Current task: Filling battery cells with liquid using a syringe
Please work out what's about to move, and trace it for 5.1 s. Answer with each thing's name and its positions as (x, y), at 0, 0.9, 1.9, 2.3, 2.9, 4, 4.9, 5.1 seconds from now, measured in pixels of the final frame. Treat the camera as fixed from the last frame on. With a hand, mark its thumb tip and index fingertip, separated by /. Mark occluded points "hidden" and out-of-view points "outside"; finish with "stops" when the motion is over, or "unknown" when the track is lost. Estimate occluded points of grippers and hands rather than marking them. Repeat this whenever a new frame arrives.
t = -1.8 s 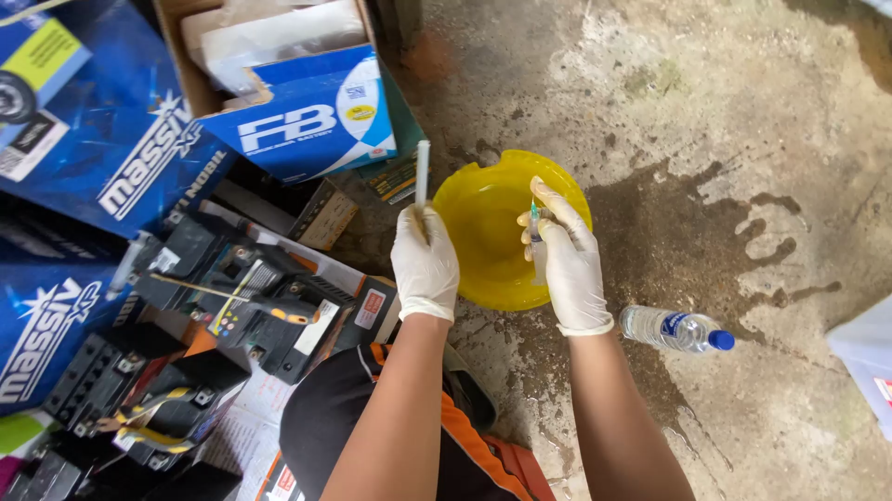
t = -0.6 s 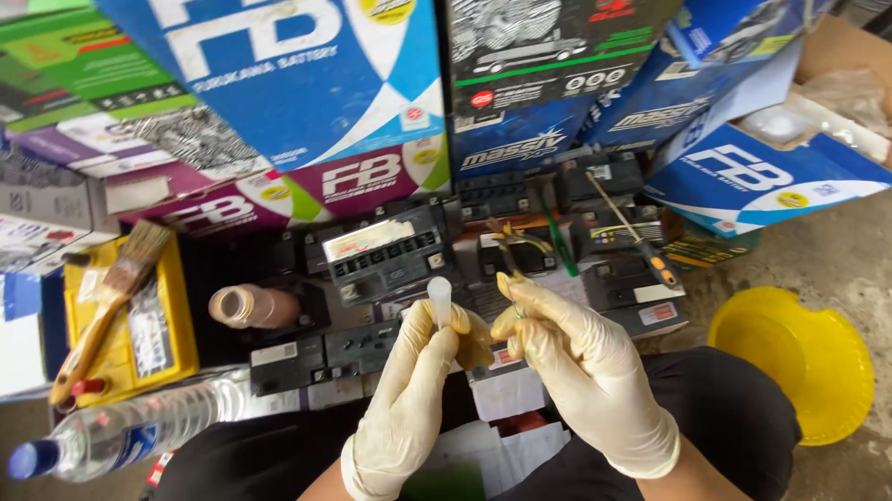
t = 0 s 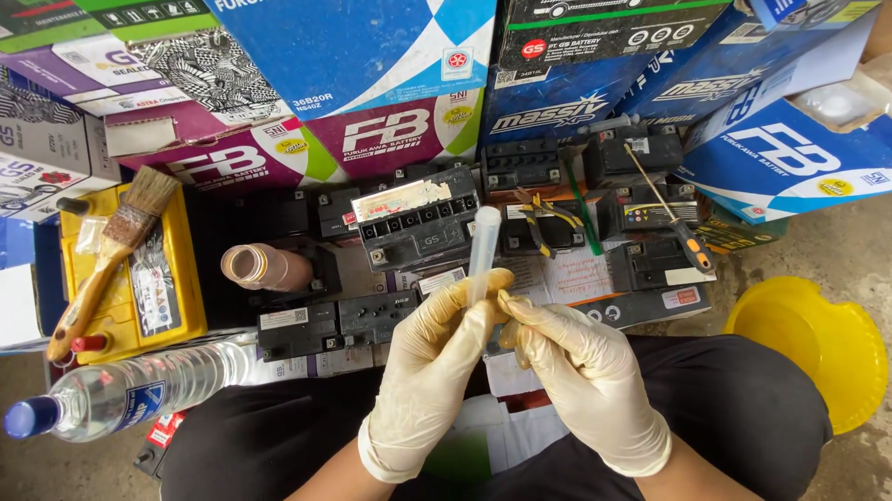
clear syringe barrel with green-hub needle: (510, 312) hidden hidden (489, 294) (488, 297) (603, 279) (655, 286) (621, 301)
white plastic syringe plunger: (482, 256) (485, 272) (484, 275) (459, 246) (461, 242) (497, 266) (531, 296) (529, 304)
left hand: (484, 310)/(507, 277) (480, 301)/(493, 281) (469, 292)/(485, 284) (463, 282)/(481, 270) (465, 279)/(483, 269) (501, 313)/(516, 278) (523, 317)/(546, 319) (537, 331)/(542, 306)
right hand: (525, 342)/(511, 305) (505, 326)/(500, 305) (492, 310)/(479, 298) (500, 312)/(492, 287) (492, 317)/(495, 284) (636, 228)/(630, 192) (659, 236)/(675, 190) (618, 264)/(640, 214)

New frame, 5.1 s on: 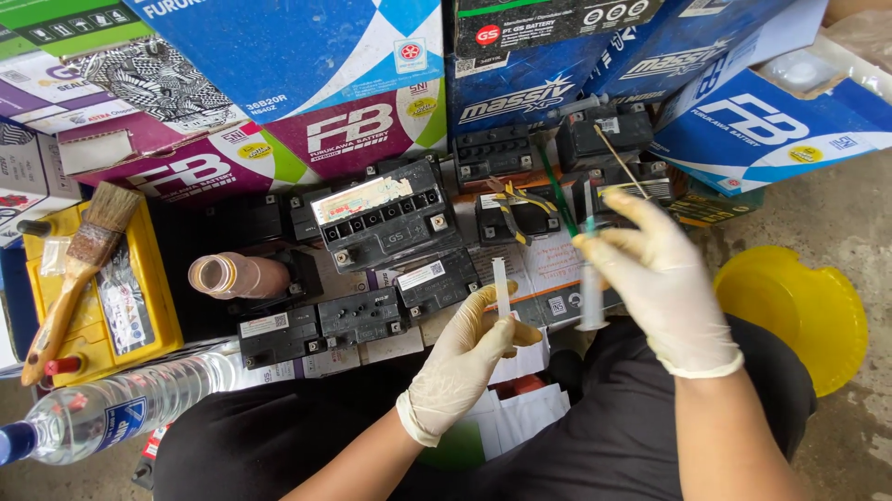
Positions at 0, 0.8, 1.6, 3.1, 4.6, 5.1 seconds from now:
clear syringe barrel with green-hub needle: (591, 283) (554, 303) (613, 221) (575, 278) outside (875, 358)
white plastic syringe plunger: (502, 292) (529, 282) (510, 268) (596, 261) stops
screwdriver with orange and black handle: (630, 175) (630, 175) (630, 175) (644, 199) outside outside
left hand: (512, 319)/(517, 293) (543, 310)/(550, 294) (529, 291)/(513, 267) (583, 288)/(569, 247) outside outside/(879, 320)
right hand: (585, 246)/(606, 194) (546, 297)/(548, 274) (606, 222)/(607, 208) (640, 213)/(648, 209) (841, 499)/(875, 475) (850, 479)/(886, 459)

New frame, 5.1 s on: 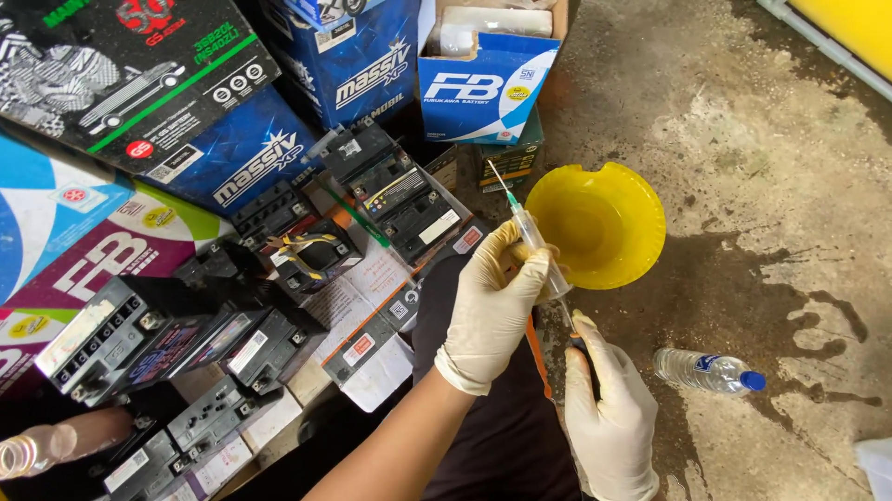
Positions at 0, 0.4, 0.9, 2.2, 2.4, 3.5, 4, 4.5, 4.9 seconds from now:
clear syringe barrel with green-hub needle: (539, 252) (560, 222) (625, 185) (459, 219) (354, 267) (130, 444) (30, 488) (13, 490) (93, 454)
screwdriver with orange and black handle: (577, 341) (601, 298) (658, 251) (519, 282) (457, 313) (291, 424) (258, 440) (258, 454) (252, 439)
left hand: (546, 255)/(536, 221) (560, 218)/(561, 204) (621, 183)/(620, 166) (454, 225)/(443, 184) (342, 273)/(340, 226) (113, 464)/(112, 395) outside/(9, 442) outside (64, 475)/(80, 403)
right hand: (575, 353)/(583, 325) (597, 309)/(603, 277) (655, 265)/(663, 238) (525, 302)/(521, 270) (469, 330)/(456, 302) (317, 426)/(279, 415) (296, 445)/(251, 435) (275, 469)/(253, 441) (277, 444)/(237, 425)

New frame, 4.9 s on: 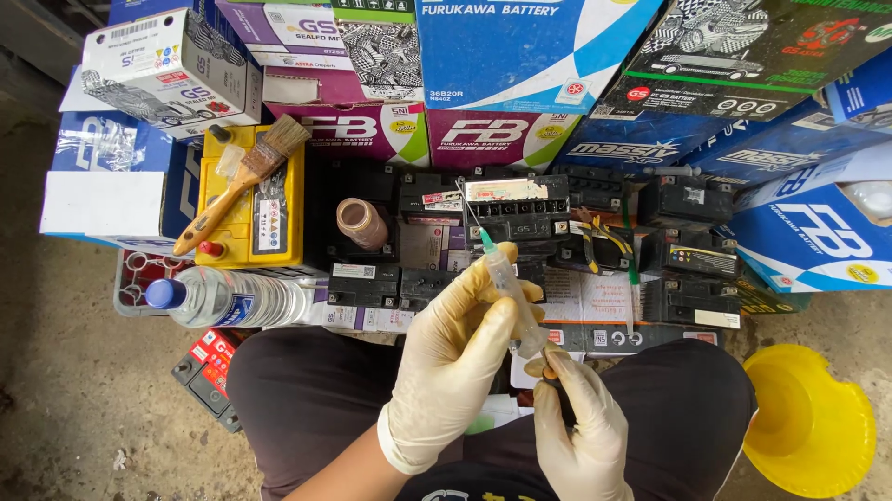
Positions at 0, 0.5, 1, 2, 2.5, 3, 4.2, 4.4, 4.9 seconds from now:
clear syringe barrel with green-hub needle: (514, 301) (516, 305) (520, 311) (535, 309) (520, 299) (523, 300) (512, 323) (502, 318) (514, 318)
screwdriver with orange and black handle: (548, 370) (543, 369) (539, 376) (559, 376) (551, 363) (552, 366) (551, 395) (542, 386) (548, 406)
left hand: (508, 305)/(512, 250) (514, 311)/(518, 255) (532, 325)/(512, 281) (534, 312)/(537, 263) (516, 306)/(519, 254) (519, 304)/(528, 258) (503, 319)/(516, 272) (495, 318)/(499, 271) (516, 326)/(506, 278)
right hand: (546, 385)/(556, 353) (542, 388)/(546, 351) (529, 392)/(537, 357) (543, 374)/(549, 355) (549, 370)/(554, 353) (545, 375)/(540, 348) (535, 377)/(533, 355) (538, 380)/(537, 357) (536, 381)/(540, 366)

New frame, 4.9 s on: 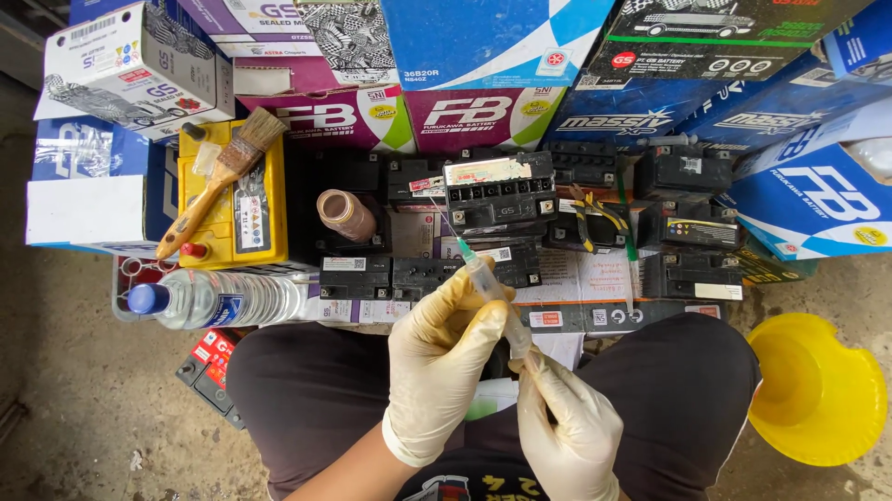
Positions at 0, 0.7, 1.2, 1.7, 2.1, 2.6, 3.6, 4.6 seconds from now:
clear syringe barrel with green-hub needle: (499, 305) (491, 308) (466, 286) (505, 287) (518, 288) (512, 297) (520, 306) (501, 274)
screwdriver with orange and black handle: (541, 392) (544, 373) (523, 361) (555, 367) (563, 352) (559, 370) (564, 371) (548, 352)
left hand: (501, 313)/(490, 263) (482, 313)/(487, 262) (458, 295)/(461, 244) (507, 286)/(484, 230) (500, 276)/(497, 237) (489, 281)/(500, 243) (492, 285)/(500, 256) (472, 251)/(490, 223)
right hand: (529, 367)/(530, 352) (541, 361)/(531, 342) (530, 371)/(528, 350) (542, 349)/(547, 332) (568, 354)/(560, 333) (543, 352)/(545, 340) (559, 346)/(553, 336) (544, 351)/(548, 342)

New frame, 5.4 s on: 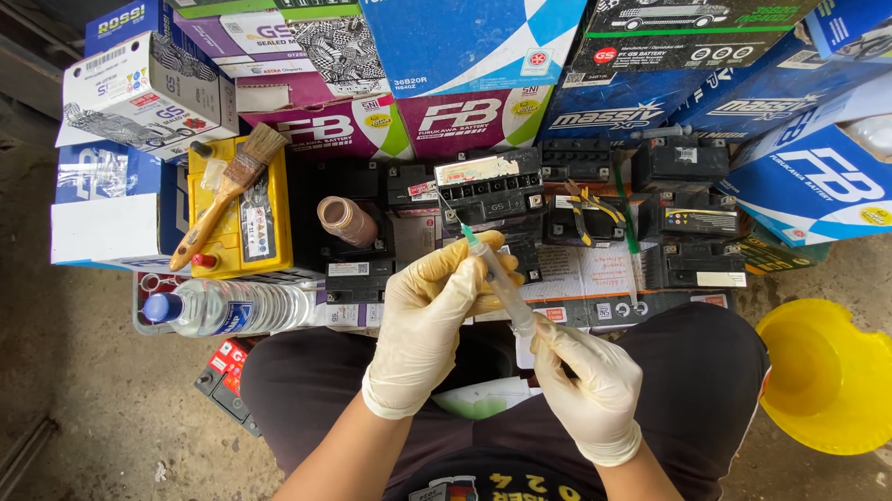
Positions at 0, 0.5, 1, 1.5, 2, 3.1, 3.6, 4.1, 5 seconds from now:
clear syringe barrel with green-hub needle: (502, 285) (514, 301) (513, 297) (521, 299) (521, 299) (495, 273) (498, 278) (476, 256) (443, 312)
screwdriver with orange and black handle: (552, 352) (560, 360) (559, 356) (563, 356) (563, 356) (545, 346) (548, 344) (527, 328) (504, 370)
left hand: (478, 262)/(499, 238) (488, 278)/(508, 249) (492, 278)/(501, 250) (497, 279)/(511, 253) (499, 276)/(509, 251) (467, 247)/(491, 219) (475, 248)/(494, 227) (443, 232)/(457, 212) (423, 297)/(429, 270)
right hand: (544, 330)/(540, 320) (552, 339)/(550, 334) (559, 336)/(546, 327) (563, 334)/(550, 328) (564, 334)/(551, 332) (531, 331)/(526, 310) (541, 321)/(535, 309) (535, 335)/(532, 315) (492, 360)/(489, 341)

